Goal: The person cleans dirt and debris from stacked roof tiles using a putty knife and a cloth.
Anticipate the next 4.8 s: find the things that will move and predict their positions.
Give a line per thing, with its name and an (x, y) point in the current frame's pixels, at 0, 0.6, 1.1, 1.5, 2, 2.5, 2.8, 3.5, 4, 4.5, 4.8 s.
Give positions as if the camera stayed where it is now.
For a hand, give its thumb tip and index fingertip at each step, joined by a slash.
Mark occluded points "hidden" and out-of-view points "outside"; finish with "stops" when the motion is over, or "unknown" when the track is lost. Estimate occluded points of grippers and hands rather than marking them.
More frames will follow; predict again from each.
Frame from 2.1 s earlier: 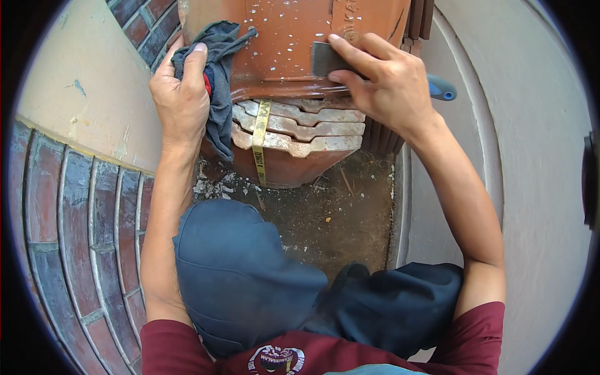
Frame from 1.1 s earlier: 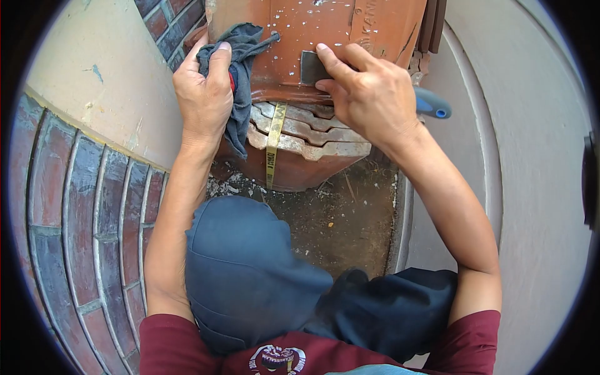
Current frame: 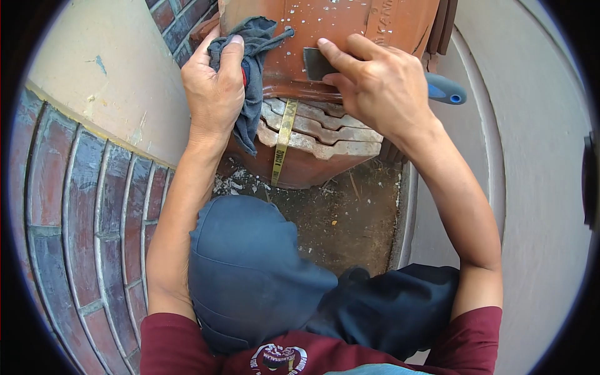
putty knife with blue-grey handle: (321, 65) (344, 68) (414, 72) (444, 65) (464, 70) (470, 68) (443, 81) (450, 82) (423, 79) (416, 79) (417, 79)
dark grey cloth with red stripes: (252, 71) (253, 70) (235, 57) (380, 79) (387, 75) (364, 71) (342, 125) (264, 152) (378, 103) stops
left hand: (237, 34)/(240, 24) (237, 36)/(238, 27) (219, 32)/(213, 9) (360, 105)/(382, 104) (373, 104)/(394, 105) (347, 97)/(367, 97) (401, 97)/(407, 96) (315, 104)/(321, 98) (388, 142)/(394, 128) (384, 140)/(389, 126) (384, 140)/(388, 126)
right hand: (339, 76)/(326, 48) (360, 74)/(347, 47) (412, 84)/(414, 52) (436, 74)/(449, 50) (457, 74)/(468, 56) (468, 76)/(466, 65) (439, 85)/(443, 83) (445, 81)/(450, 85) (415, 86)/(423, 74) (406, 84)/(420, 79) (407, 85)/(419, 79)

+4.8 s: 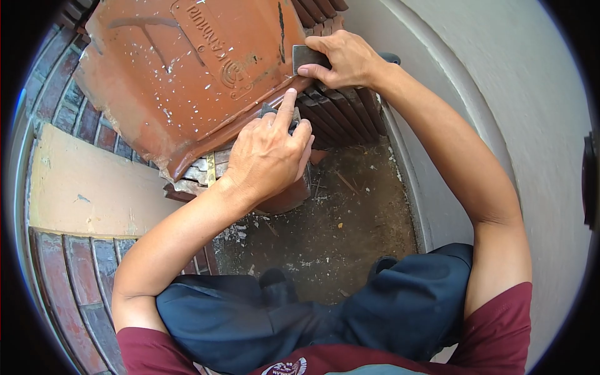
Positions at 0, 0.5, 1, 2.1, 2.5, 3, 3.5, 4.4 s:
putty knife with blue-grey handle: (310, 58) (310, 60) (301, 62) (305, 60) (277, 84) (271, 86) (271, 83) (313, 40)
dark grey cloth with red stripes: (270, 112) (270, 112) (271, 112) (271, 111) (281, 115) hidden hidden (281, 138)
left hand: (303, 141)/(298, 126) (303, 140)/(298, 125) (303, 142)/(300, 132) (305, 144)/(302, 134) (305, 155)/(301, 150) (305, 156)/(304, 149) (307, 159)/(297, 157) (265, 152)/(286, 132)
right hand: (301, 72)/(316, 55) (302, 74)/(317, 55) (293, 79)/(309, 58) (292, 75)/(311, 58) (270, 100)/(287, 78) (266, 103)/(289, 83) (268, 98)/(295, 84) (297, 54)/(322, 43)

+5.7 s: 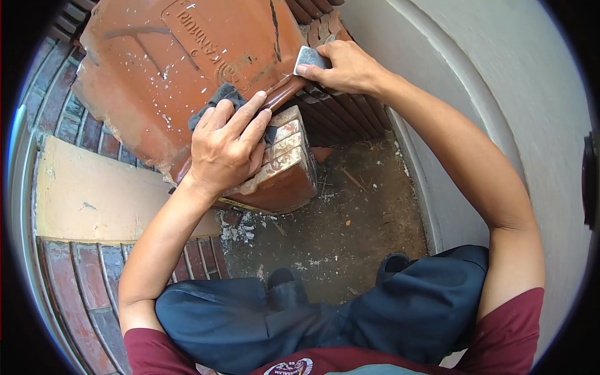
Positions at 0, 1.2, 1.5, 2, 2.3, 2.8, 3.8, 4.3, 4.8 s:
putty knife with blue-grey handle: (312, 60) (303, 54) (302, 56) (331, 32) (335, 25) (333, 26) (311, 50) (300, 61) (277, 73)
dark grey cloth with red stripes: (225, 99) (229, 106) (234, 113) (275, 94) (285, 67) (287, 59) (248, 115) (243, 121) (238, 130)
left hand: (249, 134)/(265, 109) (242, 145)/(256, 112) (230, 141)/(232, 118) (265, 95)/(275, 79) (297, 99)/(306, 88) (306, 90)/(314, 79) (266, 158)/(276, 128) (268, 161)/(278, 137) (274, 172)/(275, 150)
right hand: (299, 70)/(322, 70) (294, 69)/(307, 52) (292, 73)/(302, 55) (322, 44)/(339, 31) (321, 36)/(341, 29) (322, 37)/(340, 31) (303, 61)/(319, 47) (297, 71)/(308, 57) (273, 88)/(289, 69)

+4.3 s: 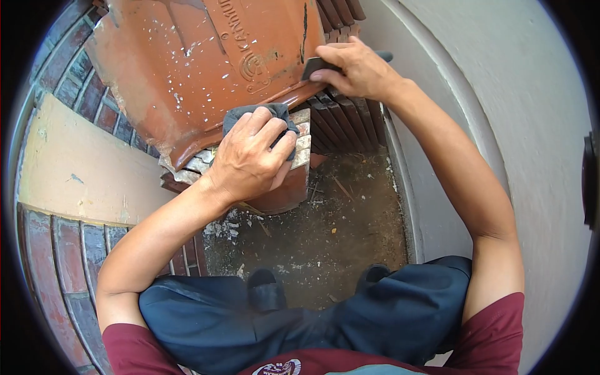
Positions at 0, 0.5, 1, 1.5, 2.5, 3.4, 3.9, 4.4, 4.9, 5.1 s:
putty knife with blue-grey handle: (321, 67) (299, 74) (280, 76) (282, 52) (281, 49) (277, 39) (297, 61) (366, 64) (320, 48) (308, 12)
dark grey cloth with red stripes: (258, 114) (251, 123) (245, 126) (268, 123) (228, 118) (227, 124) (227, 126) (265, 153) (264, 136) (263, 129)
left hand: (275, 158)/(291, 136) (280, 170)/(286, 148) (285, 174)/(288, 155) (274, 144)/(289, 99) (324, 176)/(296, 61) (318, 161)/(288, 50) (313, 165)/(300, 79) (284, 61)/(285, 99) (265, 43)/(285, 68) (276, 62)/(284, 80)
right hand: (316, 76)/(329, 64) (293, 88)/(310, 73) (276, 93)/(296, 76) (263, 56)/(282, 70) (264, 49)/(274, 65) (257, 37)/(264, 54) (301, 69)/(294, 93) (344, 85)/(356, 77) (299, 69)/(311, 41) (298, 21)/(300, 5)

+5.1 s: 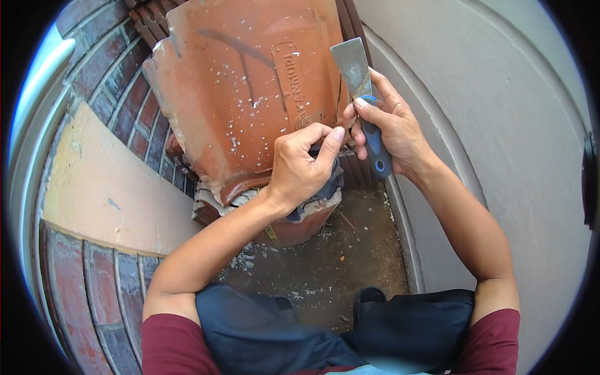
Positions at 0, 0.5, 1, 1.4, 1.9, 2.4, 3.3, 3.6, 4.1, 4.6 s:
putty knife with blue-grey handle: (362, 94) (429, 87) (358, 179) (336, 158) (333, 154) (354, 176) (317, 178) (313, 169) (370, 158) (370, 169)
dark grey cloth with red stripes: (323, 178) (344, 175) (337, 161) (321, 180) (322, 172) (293, 159) (255, 166) (254, 169) (296, 185) (326, 195)
left hand: (339, 130)/(338, 141) (353, 173)/(346, 169) (341, 165)/(371, 153) (314, 153)/(335, 136) (312, 144)/(329, 127) (334, 174)/(347, 156) (300, 182)/(322, 156) (302, 185)/(323, 164) (298, 119)/(298, 105) (331, 133)/(336, 129)
right hand: (358, 102)/(353, 84) (419, 98)/(420, 73) (358, 204)/(359, 179) (337, 184)/(344, 156) (334, 180)/(341, 149) (357, 197)/(359, 177) (323, 210)/(331, 169) (316, 209)/(326, 167) (342, 183)/(358, 169) (334, 196)/(356, 181)

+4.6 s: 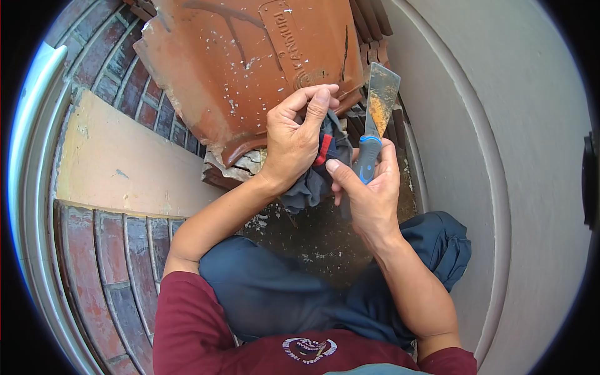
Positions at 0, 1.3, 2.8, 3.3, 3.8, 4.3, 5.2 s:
putty knife with blue-grey handle: (372, 133) (418, 144) (451, 155) (504, 173) (393, 1) (374, 10) (394, 23)
dark grey cloth with red stripes: (321, 159) (277, 106) outside (260, 32) (183, 106) (195, 89) (206, 68)
paint-speckled terracotta roof tile: (255, 47) (255, 47) (255, 47) (255, 47) (255, 47) (268, 39) (284, 37)
left hand: (325, 92)/(335, 87) (256, 118)/(258, 86) outside (245, 48)/(256, 21) (167, 93)/(146, 94) (186, 62)/(178, 62) (206, 44)/(202, 43)
right hand: (328, 161)/(357, 145) (388, 169)/(404, 144) (419, 191)/(432, 151) (467, 184)/(474, 174) (369, 2)/(380, 15) outside (370, 17)/(374, 27)

